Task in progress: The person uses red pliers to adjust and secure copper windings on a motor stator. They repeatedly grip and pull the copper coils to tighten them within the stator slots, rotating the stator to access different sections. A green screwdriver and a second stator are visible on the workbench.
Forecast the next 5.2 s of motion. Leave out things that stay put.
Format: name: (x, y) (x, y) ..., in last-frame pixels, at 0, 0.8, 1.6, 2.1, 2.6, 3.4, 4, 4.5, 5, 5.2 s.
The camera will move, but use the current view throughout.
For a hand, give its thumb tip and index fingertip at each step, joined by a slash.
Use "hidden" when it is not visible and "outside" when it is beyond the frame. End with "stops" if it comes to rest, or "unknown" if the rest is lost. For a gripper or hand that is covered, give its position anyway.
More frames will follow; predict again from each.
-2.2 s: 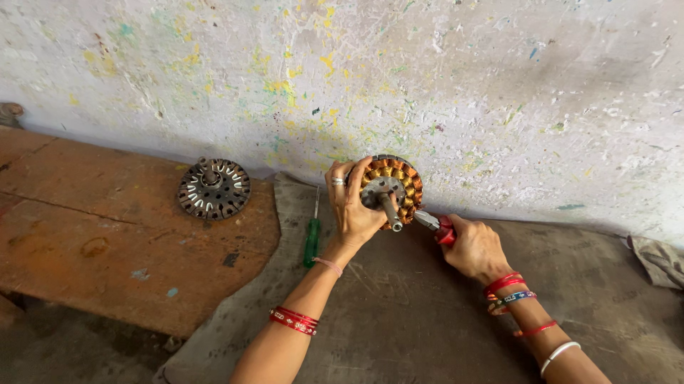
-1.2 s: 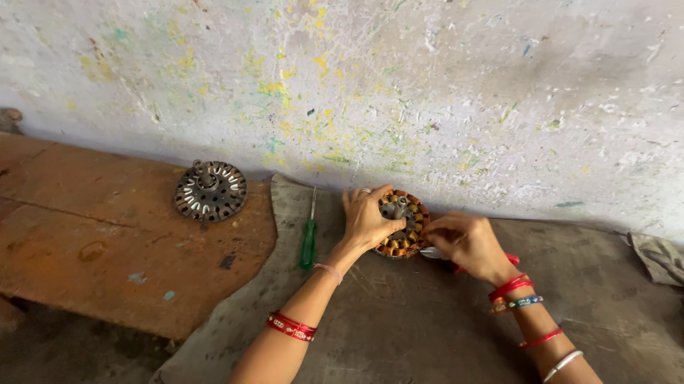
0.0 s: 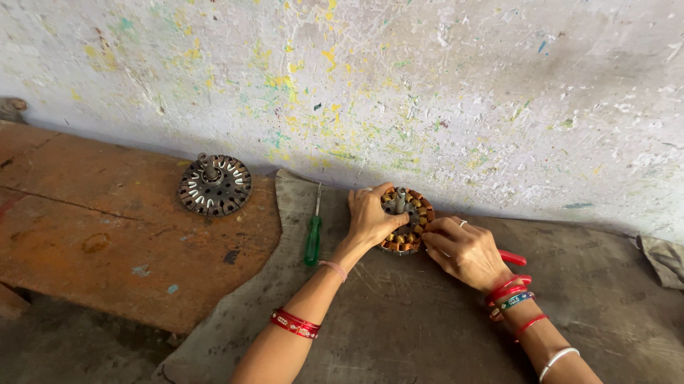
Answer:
copper-wound motor stator: (402, 221) (402, 220) (401, 218) (392, 208) stops
left hand: (408, 221)/(390, 187) (407, 218)/(388, 185) (406, 217)/(385, 186) (401, 205)/(369, 177) (404, 211)/(374, 177) stops
right hand: (429, 247)/(427, 237) (423, 235)/(436, 229) (430, 225)/(434, 218) (436, 227)/(435, 219) (426, 233)/(431, 217) (433, 231)/(431, 216) (439, 238)/(426, 217) (438, 235)/(429, 217) stops

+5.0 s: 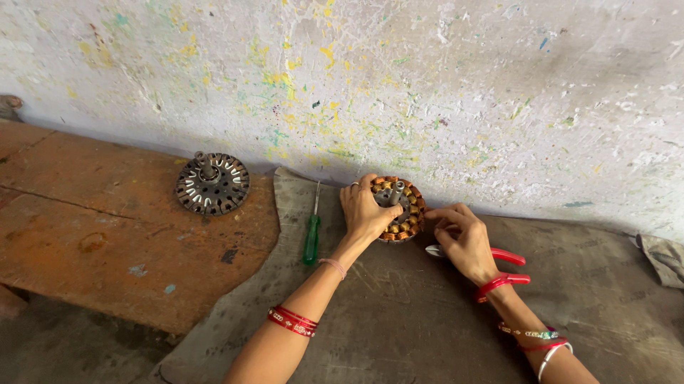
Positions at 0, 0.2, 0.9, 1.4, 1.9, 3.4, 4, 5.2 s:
left hand: (399, 211)/(373, 177) (399, 211)/(373, 177) (400, 210)/(374, 177) (400, 211)/(373, 176) (400, 211)/(373, 177) (399, 211)/(373, 177) (403, 196)/(378, 182) (417, 238)/(421, 216)
right hand: (443, 232)/(427, 218) (443, 235)/(425, 218) (442, 238)/(424, 233) (440, 237)/(425, 225) (442, 236)/(427, 221) (435, 240)/(429, 222) (437, 237)/(428, 217) (438, 240)/(426, 235)

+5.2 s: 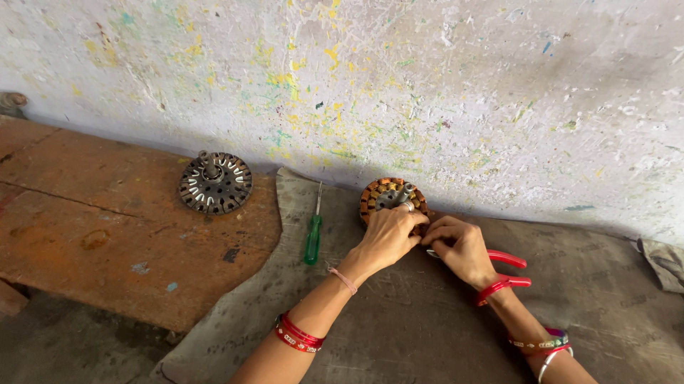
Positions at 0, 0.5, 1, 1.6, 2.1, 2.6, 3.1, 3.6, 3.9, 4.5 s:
red-handled pliers: (473, 260) (473, 260) (473, 260) (473, 260) (473, 260) (473, 260) (473, 260) (472, 258) (476, 258) (483, 229)
left hand: (419, 240)/(423, 218) (421, 239)/(416, 227) (415, 237)/(424, 224) (416, 237)/(419, 216) (415, 237)/(419, 220) (415, 236)/(424, 218) (417, 241)/(415, 238) (408, 211)/(371, 165) (415, 220)/(371, 177) (412, 220)/(374, 177)
right hand: (440, 242)/(427, 237) (442, 238)/(433, 224) (444, 235)/(436, 225) (439, 238)/(428, 222) (442, 238)/(431, 221) (441, 239)/(435, 236) (446, 236)/(435, 222) (454, 279)/(451, 242) (477, 278)/(474, 241) (475, 240)/(488, 239)

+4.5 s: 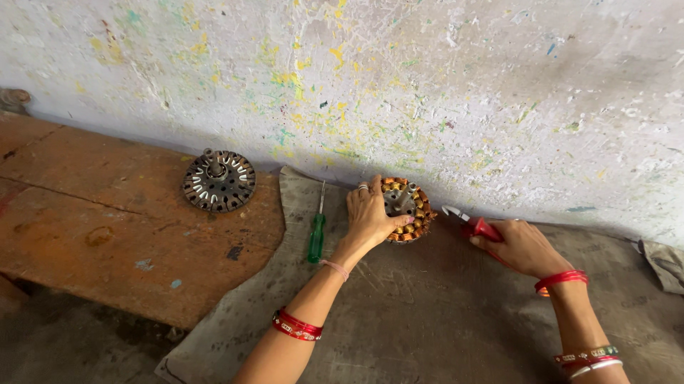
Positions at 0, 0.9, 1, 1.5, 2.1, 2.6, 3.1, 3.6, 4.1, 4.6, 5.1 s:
red-handled pliers: (484, 229) (471, 239) (472, 240) (468, 243) (466, 243) (460, 242) (461, 233) (462, 234) (477, 270) stops
left hand: (413, 220)/(375, 177) (409, 216)/(384, 173) (410, 217)/(385, 173) (409, 218)/(387, 174) (409, 217)/(383, 176) (407, 209)/(372, 173) (408, 200)/(380, 161) (404, 199)/(373, 161) (409, 221)/(386, 188) stops
right hand: (476, 241)/(490, 240) (474, 248)/(485, 248) (474, 248)/(483, 248) (465, 254)/(470, 241) (453, 255)/(467, 252) (451, 253)/(470, 244) (447, 242)/(459, 228) (444, 242)/(456, 233) (466, 254)/(467, 236) (433, 242)/(433, 223) (432, 239)/(429, 227)

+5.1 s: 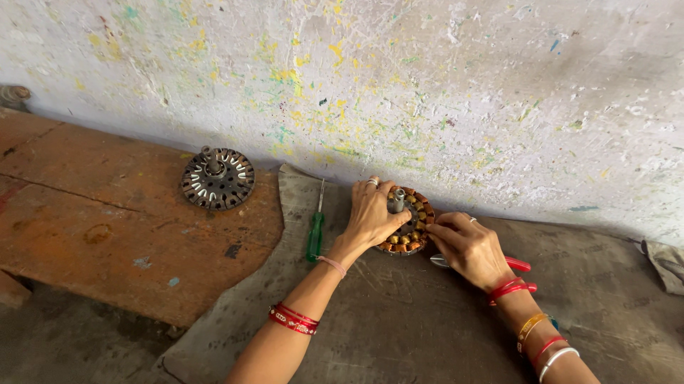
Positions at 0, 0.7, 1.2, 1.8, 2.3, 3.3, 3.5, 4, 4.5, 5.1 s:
right hand: (433, 237)/(430, 225) (439, 230)/(435, 220) (428, 233)/(435, 222) (441, 220)/(441, 217) (429, 228)/(438, 222) (449, 232)/(440, 221) (446, 232)/(437, 219) (446, 238)/(435, 233) (445, 238)/(435, 224) (432, 234)/(435, 224)

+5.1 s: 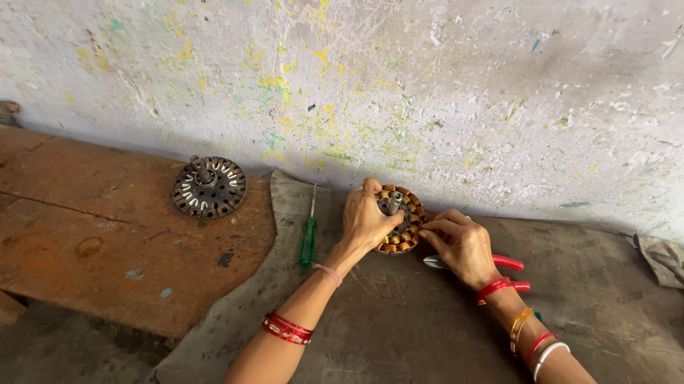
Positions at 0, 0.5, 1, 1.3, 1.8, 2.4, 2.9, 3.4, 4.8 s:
right hand: (423, 234)/(425, 224) (422, 234)/(429, 226) (420, 235)/(429, 227) (417, 240)/(425, 233) (418, 240)/(424, 231) (419, 240)/(426, 225) (420, 241)/(431, 226) (421, 241)/(431, 227) (419, 246)/(428, 240)

